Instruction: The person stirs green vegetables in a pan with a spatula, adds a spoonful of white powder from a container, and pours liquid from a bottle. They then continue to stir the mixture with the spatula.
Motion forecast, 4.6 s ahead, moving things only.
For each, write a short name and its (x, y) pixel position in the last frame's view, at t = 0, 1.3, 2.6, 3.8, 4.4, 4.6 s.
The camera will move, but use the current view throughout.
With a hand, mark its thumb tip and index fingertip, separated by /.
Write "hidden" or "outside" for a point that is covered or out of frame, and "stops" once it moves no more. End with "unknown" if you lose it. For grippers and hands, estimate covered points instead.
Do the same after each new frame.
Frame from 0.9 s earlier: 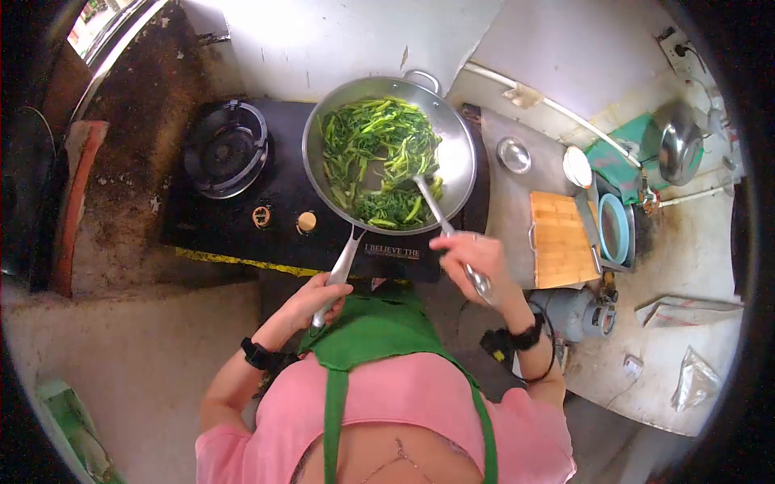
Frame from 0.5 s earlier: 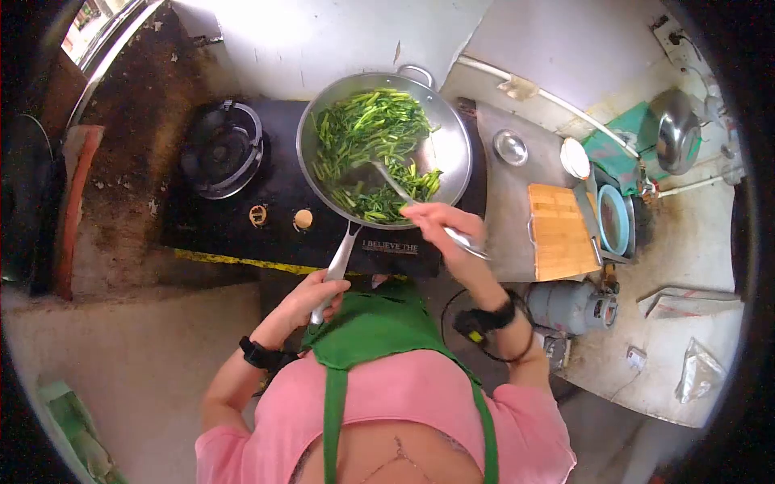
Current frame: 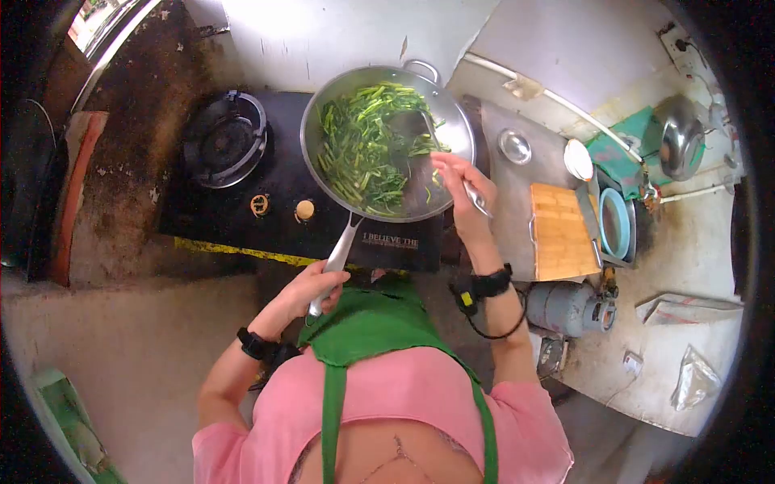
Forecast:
metal spatula: (448, 163) (404, 165) (407, 192) (432, 162) (454, 107) (437, 106)
right hand: (436, 178)/(441, 183) (404, 186)/(401, 181) (404, 218)/(409, 222) (425, 181)/(427, 183) (450, 93)/(458, 103) (428, 91)/(421, 99)

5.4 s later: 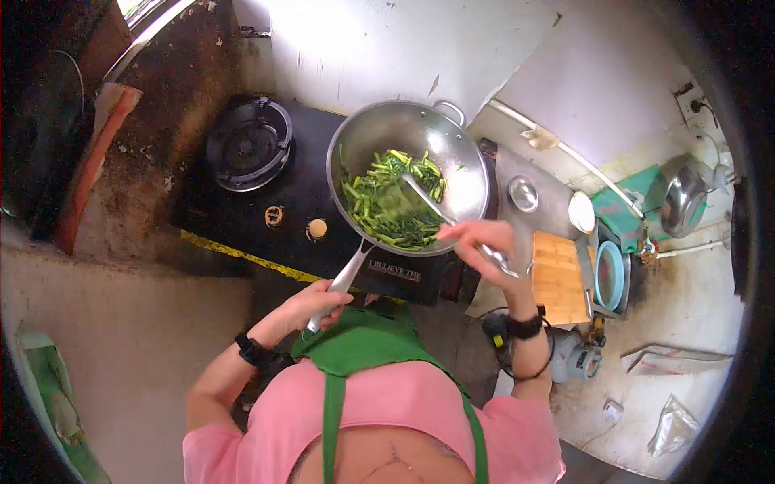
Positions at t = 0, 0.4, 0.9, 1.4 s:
metal spatula: (451, 221) (435, 210) (433, 252) (445, 188)
right hand: (460, 247)/(460, 249) (433, 237)/(437, 239) (430, 290)/(435, 289) (437, 202)/(441, 211)

